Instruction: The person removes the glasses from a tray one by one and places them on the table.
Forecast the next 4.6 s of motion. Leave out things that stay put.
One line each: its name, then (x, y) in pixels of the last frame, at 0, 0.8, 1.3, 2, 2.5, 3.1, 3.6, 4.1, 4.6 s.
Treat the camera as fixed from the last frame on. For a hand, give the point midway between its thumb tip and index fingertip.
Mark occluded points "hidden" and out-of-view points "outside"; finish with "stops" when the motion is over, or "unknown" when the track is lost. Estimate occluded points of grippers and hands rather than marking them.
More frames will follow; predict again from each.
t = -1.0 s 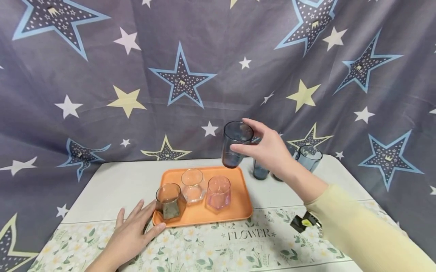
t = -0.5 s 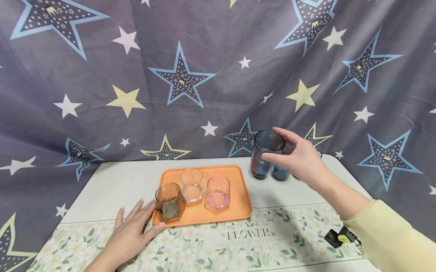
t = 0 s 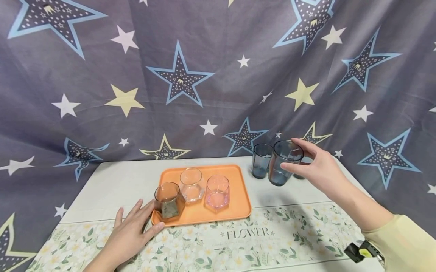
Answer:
tall blue glass: (285, 162) (309, 172) (322, 170) (333, 167) (331, 164) stops
right hand: (280, 150) (305, 158) (319, 156) (332, 153) (332, 152) (328, 151) (328, 151) (330, 149) (322, 141)

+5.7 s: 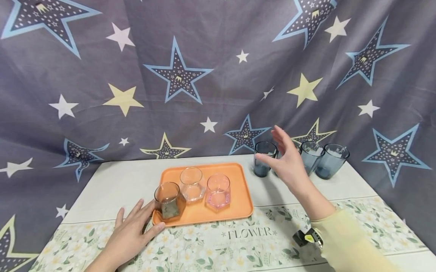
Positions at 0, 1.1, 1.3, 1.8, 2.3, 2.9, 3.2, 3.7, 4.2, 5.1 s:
pink hexagonal glass: (219, 192) (219, 192) (219, 192) (219, 192) (218, 192) (219, 191) (221, 189) (235, 179) (255, 177) (264, 181)
right hand: (261, 139) (225, 160) (219, 167) (213, 179) (212, 183) (212, 184) (214, 182) (228, 174) (247, 172) (259, 172)

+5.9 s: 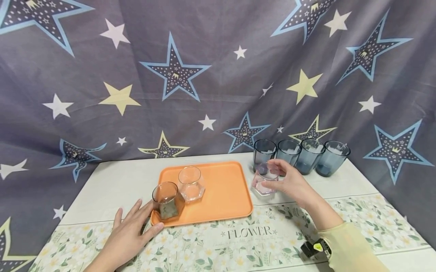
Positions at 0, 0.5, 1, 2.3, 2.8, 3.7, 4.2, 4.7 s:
right hand: (260, 171) (260, 172) (260, 172) (261, 169) (252, 158) (193, 168) (187, 173) (186, 178)

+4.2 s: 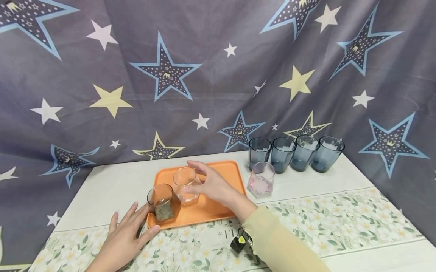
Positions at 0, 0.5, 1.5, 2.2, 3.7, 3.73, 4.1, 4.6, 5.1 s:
clear hexagonal glass: (186, 186) (187, 185) (188, 184) (193, 178) (260, 159) (262, 159) (279, 157) (295, 159) (295, 165)
right hand: (181, 174) (181, 179) (183, 179) (187, 171) (259, 156) (261, 155) (279, 150) (294, 151) (293, 157)

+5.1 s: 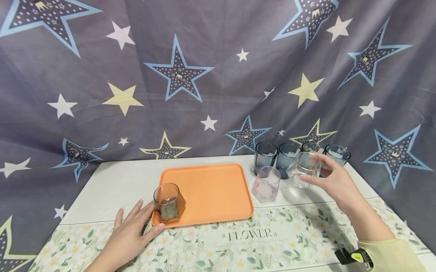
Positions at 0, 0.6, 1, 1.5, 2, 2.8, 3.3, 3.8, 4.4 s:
clear hexagonal glass: (304, 170) (298, 178) (298, 180) (296, 183) stops
right hand: (300, 163) (294, 171) (292, 174) (291, 176) (292, 177) (294, 172) (288, 158) (260, 157) (222, 166)

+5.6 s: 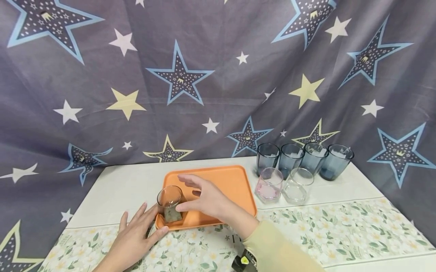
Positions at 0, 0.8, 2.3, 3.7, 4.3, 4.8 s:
smoky brown hexagonal glass: (172, 204) (172, 204) (173, 203) (230, 178) (264, 168) (292, 163)
right hand: (172, 190) (168, 197) (168, 197) (227, 175) (262, 166) (289, 158)

